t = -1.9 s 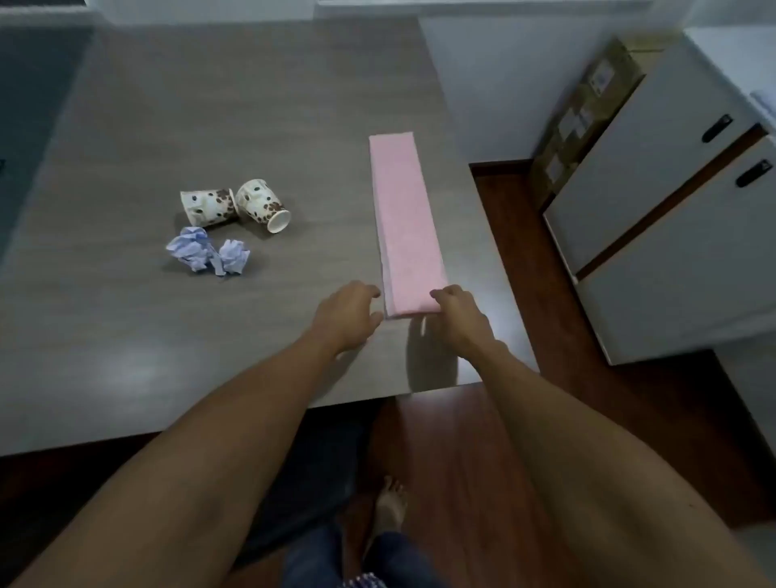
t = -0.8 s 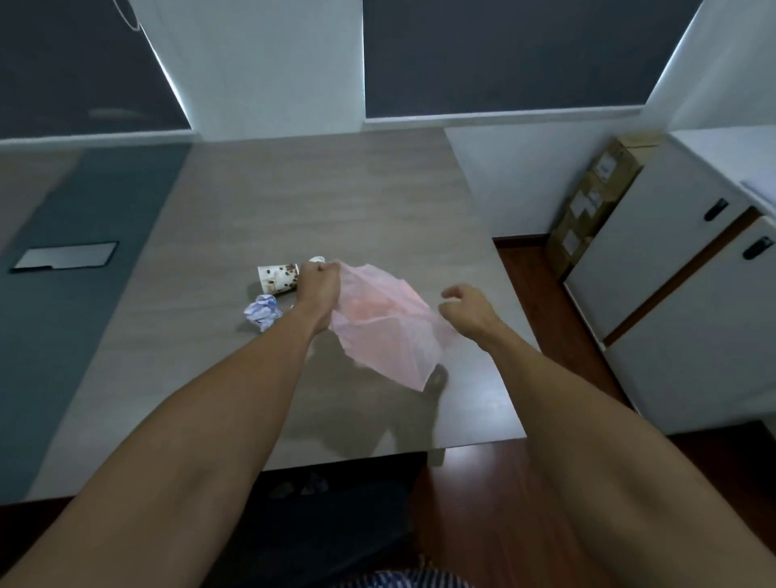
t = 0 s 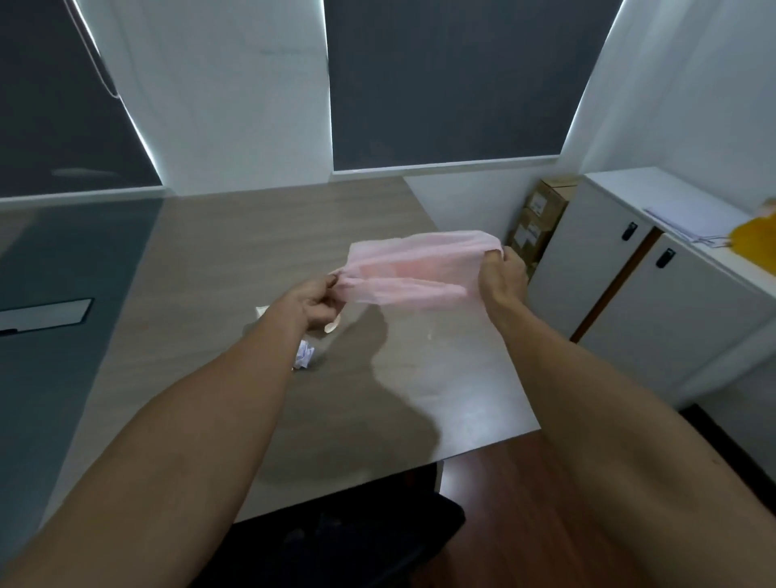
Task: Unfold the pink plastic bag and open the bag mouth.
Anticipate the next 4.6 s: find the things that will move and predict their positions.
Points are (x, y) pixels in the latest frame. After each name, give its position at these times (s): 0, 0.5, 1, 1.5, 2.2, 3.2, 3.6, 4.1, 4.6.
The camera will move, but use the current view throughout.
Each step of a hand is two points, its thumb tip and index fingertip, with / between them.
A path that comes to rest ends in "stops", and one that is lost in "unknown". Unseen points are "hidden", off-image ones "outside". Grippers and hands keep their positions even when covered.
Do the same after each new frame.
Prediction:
pink plastic bag: (418, 270) (403, 301) (412, 310) (402, 308) (397, 327) (376, 294) (379, 281) (362, 255) (342, 265)
left hand: (336, 288)/(346, 281) (310, 280)/(321, 281) (375, 264)/(388, 269) (334, 250)/(347, 265) (356, 253)/(360, 252) (310, 279)/(295, 245) (305, 277)/(317, 263) (310, 318)/(307, 240) (279, 283)/(261, 241)
right hand: (495, 250)/(485, 253) (483, 262)/(468, 272) (432, 264)/(427, 280) (463, 263)/(464, 269) (414, 239)/(422, 251) (431, 256)/(440, 243) (450, 218)/(443, 195) (422, 238)/(436, 203) (407, 270)/(395, 217)

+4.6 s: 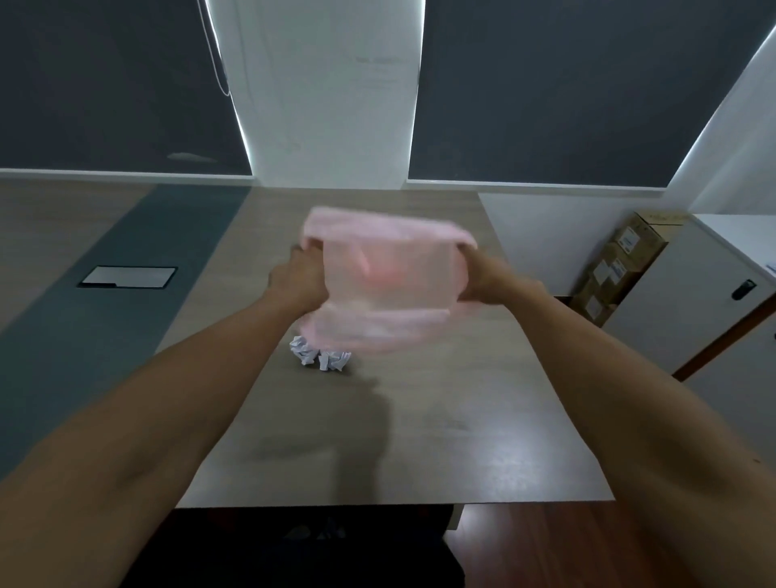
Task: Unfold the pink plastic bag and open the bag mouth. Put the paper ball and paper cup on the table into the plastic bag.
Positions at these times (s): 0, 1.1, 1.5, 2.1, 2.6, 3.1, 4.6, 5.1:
pink plastic bag: (388, 279) (154, 276) (176, 342) (202, 351) (224, 336) (230, 343) (231, 336) (238, 338)
crumpled paper ball: (303, 350) (303, 350) (303, 350) (281, 325) (217, 370) stops
crumpled paper ball: (335, 359) (335, 359) (335, 359) (335, 359) (335, 359) (320, 318) (244, 349) (244, 349)
patterned paper cup: (319, 313) (319, 313) (319, 313) (319, 313) (319, 313) (319, 313) (232, 325) (238, 345)
left hand: (322, 287)/(313, 244) (47, 266)/(41, 208) (108, 337)/(102, 294) (139, 355)/(141, 304) (173, 338)/(166, 295) (178, 338)/(178, 307) (185, 312)/(190, 276) (195, 315)/(197, 284)
right hand: (454, 295)/(451, 239) (245, 300)/(231, 242) (247, 350)/(246, 312) (291, 334)/(294, 322) (279, 341)/(282, 325) (318, 326)/(334, 316) (253, 335)/(257, 331) (332, 315)/(329, 299)

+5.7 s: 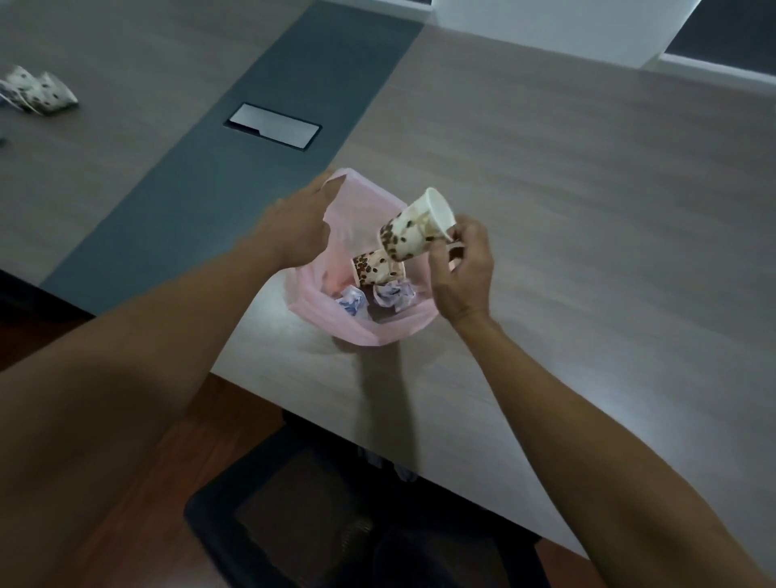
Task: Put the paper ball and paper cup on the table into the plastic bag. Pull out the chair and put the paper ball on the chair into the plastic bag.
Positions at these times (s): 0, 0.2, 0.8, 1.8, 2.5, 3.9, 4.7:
pink plastic bag: (364, 261) (368, 259) (362, 271) (586, 304) (591, 362) (580, 354) (580, 354)
patterned paper cup: (416, 225) (352, 256) (528, 340) stops
black mesh chair: (352, 515) (352, 515) (352, 515) (352, 515) (352, 515) (352, 515) (408, 479)
left hand: (318, 223)/(343, 173) (311, 223)/(336, 175) (311, 267)/(304, 209) (502, 284)/(530, 210) (520, 378)/(550, 309) (404, 571)/(396, 512) outside
right hand: (441, 240)/(447, 240) (368, 272)/(371, 270) (428, 253)/(440, 257) (760, 299)/(733, 326) (703, 403)/(703, 359) outside/(592, 542) outside

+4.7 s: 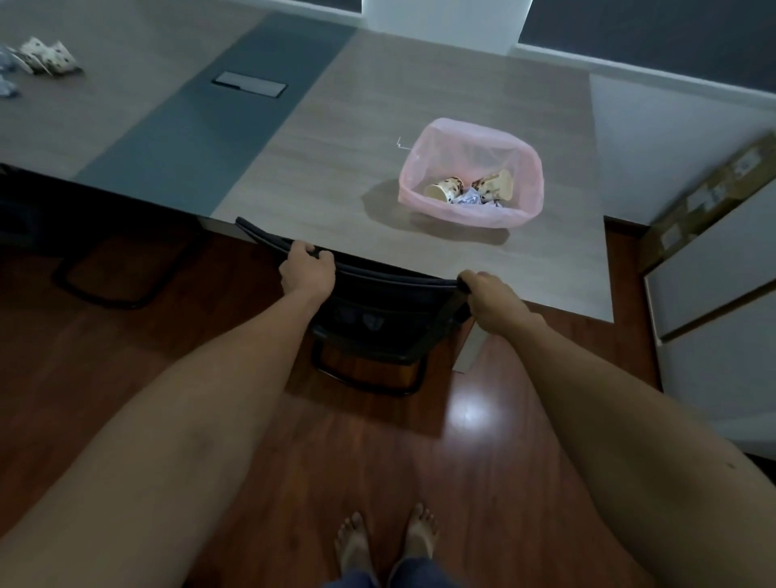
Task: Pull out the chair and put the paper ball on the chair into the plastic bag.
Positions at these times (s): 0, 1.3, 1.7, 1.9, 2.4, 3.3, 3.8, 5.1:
black mesh chair: (373, 309) (280, 347) (284, 346) (278, 343) stops
crumpled paper ball: (315, 357) (315, 357) (315, 357) (315, 357) (315, 357) (311, 383) (322, 304) (446, 165)
crumpled paper ball: (288, 337) (288, 337) (288, 337) (288, 337) (288, 337) (300, 325) (375, 268) (471, 169)
left hand: (324, 250)/(317, 249) (139, 272)/(126, 256) (199, 269)/(191, 252) (255, 276)/(246, 262) (306, 332)/(298, 327) (315, 360)/(298, 354) (338, 298)/(321, 280) (451, 165)/(440, 153)
right hand: (474, 295)/(469, 292) (263, 417)/(247, 409) (343, 339)/(342, 333) (361, 319)/(358, 314) (352, 305)/(348, 302) (307, 328)/(298, 315) (381, 270)/(380, 247) (488, 165)/(489, 173)

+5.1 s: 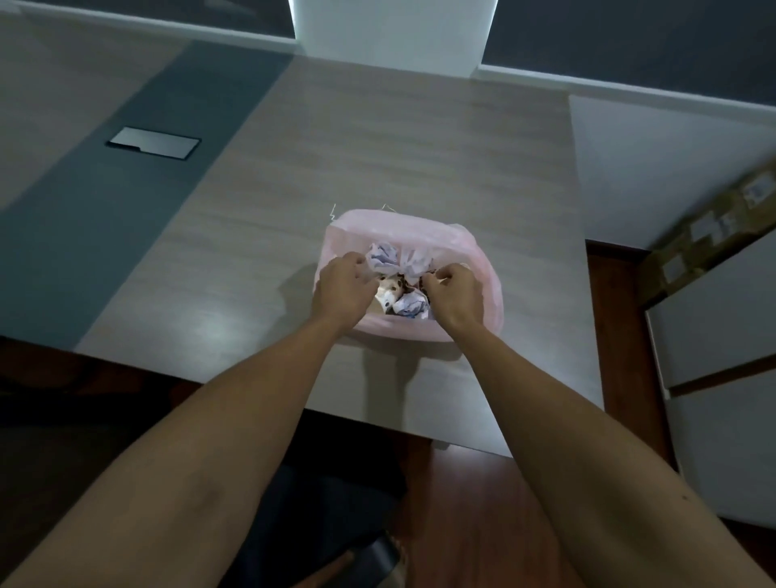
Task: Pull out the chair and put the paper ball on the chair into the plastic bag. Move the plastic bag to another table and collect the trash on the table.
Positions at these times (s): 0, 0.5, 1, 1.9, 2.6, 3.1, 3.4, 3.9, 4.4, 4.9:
pink plastic bag: (407, 274) (407, 274) (407, 274) (407, 274) (407, 274) (407, 274) (407, 274) (407, 274) (401, 278) (348, 253)
black mesh chair: (303, 503) (303, 503) (199, 504) (213, 507) (298, 459) (300, 466) (301, 477) stops
left hand: (375, 283)/(362, 262) (179, 376)/(184, 360) outside outside (181, 510)/(146, 492) (198, 510)/(160, 472) (151, 527)/(141, 482) (260, 357)/(258, 358) (340, 295)/(331, 273) (276, 254)/(276, 221)
right hand: (428, 275)/(432, 282) (298, 381)/(301, 381) outside outside outside/(340, 579) (388, 581)/(375, 571) (355, 571)/(364, 528) (426, 381)/(433, 358) (462, 294)/(469, 268) (421, 239)/(413, 223)

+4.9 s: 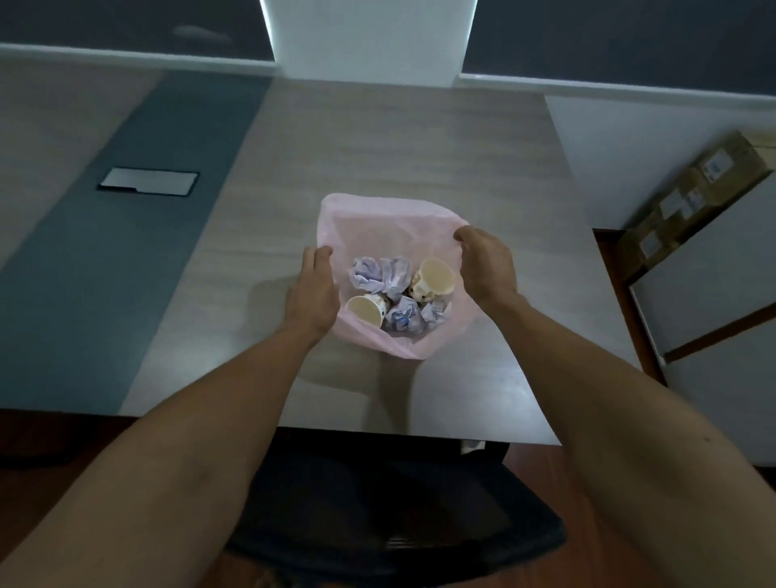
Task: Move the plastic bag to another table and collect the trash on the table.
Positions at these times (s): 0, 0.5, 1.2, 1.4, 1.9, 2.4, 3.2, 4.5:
pink plastic bag: (398, 274) (142, 274) outside outside outside outside outside outside
left hand: (332, 285)/(327, 252) (30, 305)/(20, 253) outside outside outside outside outside outside
right hand: (473, 253)/(461, 238) (236, 251)/(231, 208) outside outside outside outside outside outside

